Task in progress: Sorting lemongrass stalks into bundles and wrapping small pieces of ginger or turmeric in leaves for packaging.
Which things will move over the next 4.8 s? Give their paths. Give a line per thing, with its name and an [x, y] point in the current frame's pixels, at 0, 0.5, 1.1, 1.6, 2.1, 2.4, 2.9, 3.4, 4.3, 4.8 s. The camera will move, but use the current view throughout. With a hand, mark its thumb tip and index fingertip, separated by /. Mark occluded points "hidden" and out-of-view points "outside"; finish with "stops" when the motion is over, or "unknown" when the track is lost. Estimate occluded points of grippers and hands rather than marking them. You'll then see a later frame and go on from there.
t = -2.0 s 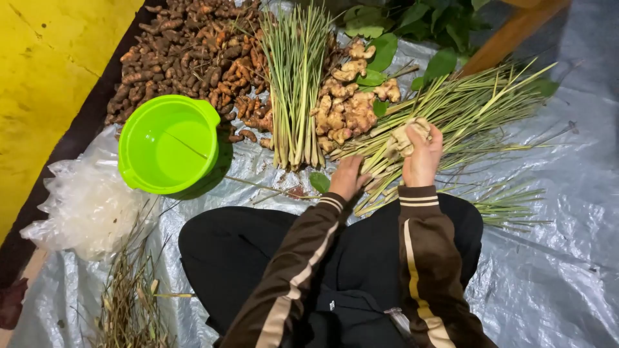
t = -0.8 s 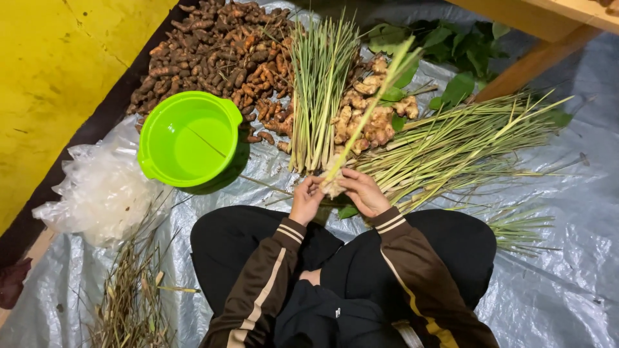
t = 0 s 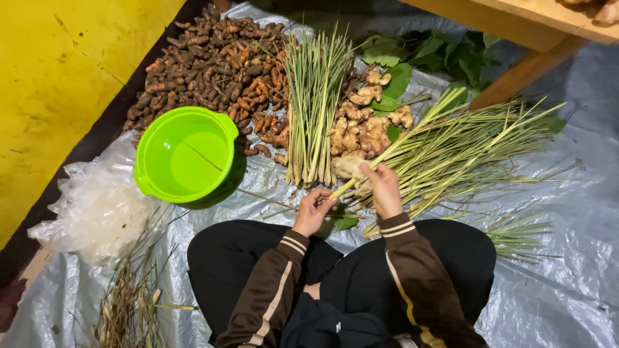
crumpled beige cloth: [350, 167] [372, 164] [335, 202] [332, 203] [329, 217] [332, 214] [331, 206] [343, 196] [379, 168] [337, 195]
single lemongrass stalk: [396, 145] [402, 150] [378, 124] [299, 134] [304, 126] [300, 121] [290, 118] [324, 130] [399, 146] [394, 143]
left hand: [336, 201]/[335, 194] [331, 196]/[333, 190] [330, 199]/[322, 192] [330, 193]/[325, 188] [321, 189]/[322, 183] [329, 193]/[324, 185] [323, 189]/[324, 182] [330, 194]/[328, 187] [335, 200]/[335, 195] [333, 200]/[329, 192]
right hand: [364, 164]/[366, 162] [388, 157]/[384, 161] [335, 191]/[335, 187] [327, 206]/[331, 198] [326, 203]/[326, 203] [327, 201]/[332, 201] [336, 189]/[334, 190] [340, 185]/[342, 181] [408, 161]/[395, 148] [341, 187]/[347, 184]

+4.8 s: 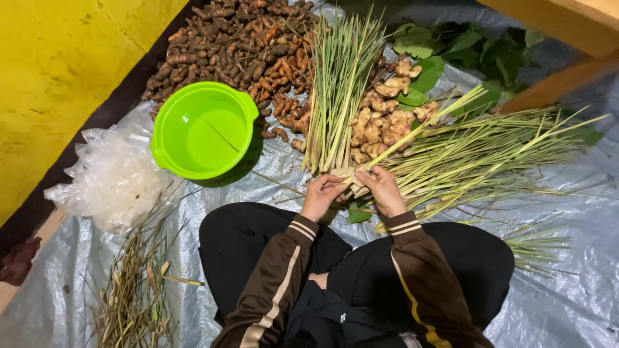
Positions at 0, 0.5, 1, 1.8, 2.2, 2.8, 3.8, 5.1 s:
crumpled beige cloth: [350, 182] [353, 177] [348, 194] [362, 187] [430, 167] [429, 166] [418, 154] [407, 161]
single lemongrass stalk: [414, 133] [413, 122] [392, 102] [330, 94] [332, 92] hidden hidden hidden
small bunch of thin lemongrass stalks: hidden hidden hidden hidden hidden hidden [425, 131] [429, 150]
left hand: [345, 187]/[342, 179] [347, 186]/[345, 179] [343, 183]/[337, 166] [328, 163]/[322, 156] [331, 154]/[323, 141] [381, 190]/[379, 188] [369, 175]/[372, 177] [348, 189]/[352, 191]
right hand: [355, 174]/[361, 172] [359, 169]/[361, 164] [346, 182]/[347, 182] [370, 170]/[368, 165] [464, 144]/[443, 146] [470, 149]/[451, 146] [460, 149]/[445, 139] [419, 149]/[420, 159]

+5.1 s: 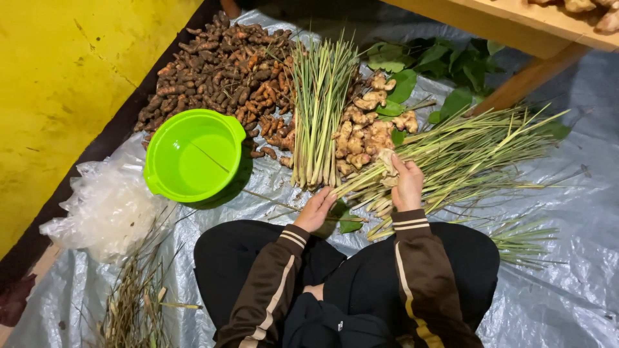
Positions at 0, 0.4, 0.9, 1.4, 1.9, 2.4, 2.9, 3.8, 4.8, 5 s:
crumpled beige cloth: [388, 167] [349, 182] [332, 201] [335, 192] [332, 200] [337, 203] [333, 211] [327, 204] [386, 164] [406, 159]
small bunch of thin lemongrass stalks: [406, 155] [401, 152] [385, 131] [398, 136] [390, 132] [358, 110] [275, 125] [289, 130] [318, 101] [326, 100]
left hand: [334, 196]/[338, 198] [306, 179]/[327, 176] [313, 183]/[327, 175] [324, 185]/[328, 184] [320, 184]/[327, 185] [328, 192]/[325, 181] [316, 181]/[316, 176] [325, 186]/[319, 177] [323, 170]/[316, 162] [324, 160]/[317, 153]
right hand: [398, 155]/[400, 164] [348, 174]/[359, 183] [323, 199]/[326, 191] [340, 188]/[339, 179] [335, 190]/[333, 181] [340, 197]/[338, 187] [332, 207]/[329, 202] [331, 197]/[328, 191] [403, 153]/[395, 156] [422, 147]/[414, 152]

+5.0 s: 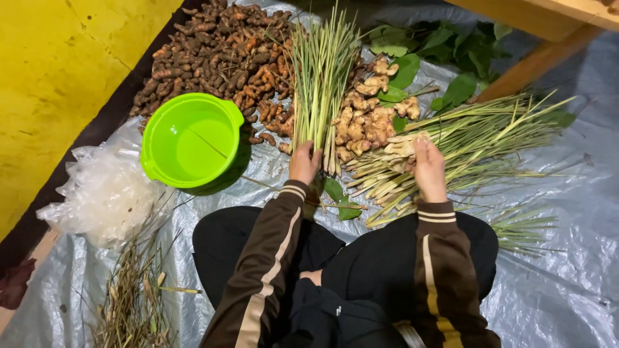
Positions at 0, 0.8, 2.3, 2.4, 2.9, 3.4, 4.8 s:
crumpled beige cloth: [403, 150] [427, 147] [420, 148] [419, 153] [344, 165] [335, 177] [340, 183]
small bunch of long lemongrass stalks: hidden hidden [450, 147] [441, 140] [375, 119] [377, 107] [396, 113]
left hand: [320, 150]/[313, 143] [356, 167]/[355, 165] [381, 183]/[382, 188] [366, 177]/[370, 177] [317, 176]/[326, 174] [318, 177]/[327, 179] [330, 184]/[332, 182]
right hand: [420, 137]/[412, 142] [447, 138]/[438, 141] [458, 142]/[436, 133] [451, 143]/[435, 132] [362, 159]/[353, 153] [343, 176]/[340, 164] [335, 179]/[338, 172]

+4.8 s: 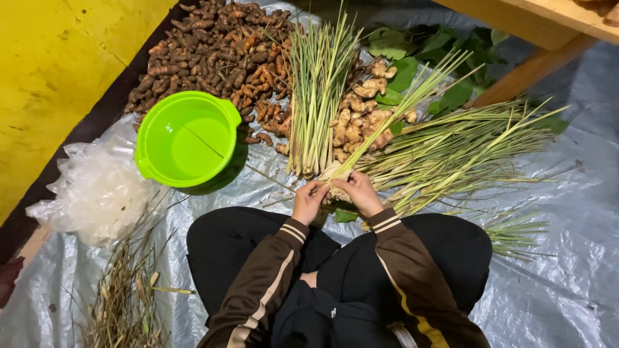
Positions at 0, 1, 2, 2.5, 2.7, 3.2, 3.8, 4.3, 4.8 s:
crumpled beige cloth: [338, 185] [339, 182] [328, 185] [334, 182] [336, 182] [328, 186] [321, 193] [337, 188] [378, 161]
small bunch of long lemongrass stalks: [395, 116] [398, 123] [253, 145] [262, 138] [260, 138] [256, 127] [264, 121] [350, 146] [406, 150]
left hand: [328, 186]/[329, 184] [331, 190]/[328, 184] [299, 167]/[304, 166] [316, 174]/[311, 164] [311, 171]/[306, 160] [314, 172]/[308, 164] [316, 173]/[311, 167] [335, 205]/[332, 201] [331, 195]/[335, 192]
right hand: [333, 181]/[336, 174] [340, 176]/[341, 171] [335, 185]/[332, 182] [337, 183]/[335, 177] [339, 176]/[335, 177] [323, 193]/[328, 178] [323, 191]/[324, 189] [335, 176]/[338, 175] [391, 151]/[389, 147]

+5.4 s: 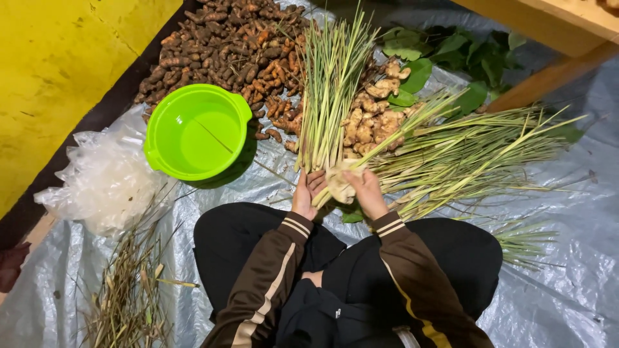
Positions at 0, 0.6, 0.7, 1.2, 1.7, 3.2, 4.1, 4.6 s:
crumpled beige cloth: [342, 184] [346, 194] [346, 193] [353, 188] [454, 168] [391, 199] [345, 202] [374, 180]
small bunch of long lemongrass stalks: [389, 143] [403, 113] [393, 112] [345, 102] [332, 99] hidden hidden hidden
small bunch of leafy lemongrass stalks: hidden hidden hidden hidden hidden [447, 169] [404, 158] [405, 157]
left hand: [301, 169]/[322, 172] [337, 189]/[341, 181] [337, 194]/[340, 183] [336, 193]/[336, 184] [336, 170]/[331, 175] [366, 194]/[361, 193] [327, 203]/[328, 199] [335, 210]/[336, 207]
right hand: [345, 173]/[349, 169] [344, 181]/[347, 179] [346, 183]/[347, 180] [353, 180]/[353, 170] [465, 162]/[466, 160] [393, 193]/[395, 188] [343, 203]/[340, 189] [381, 172]/[380, 169]

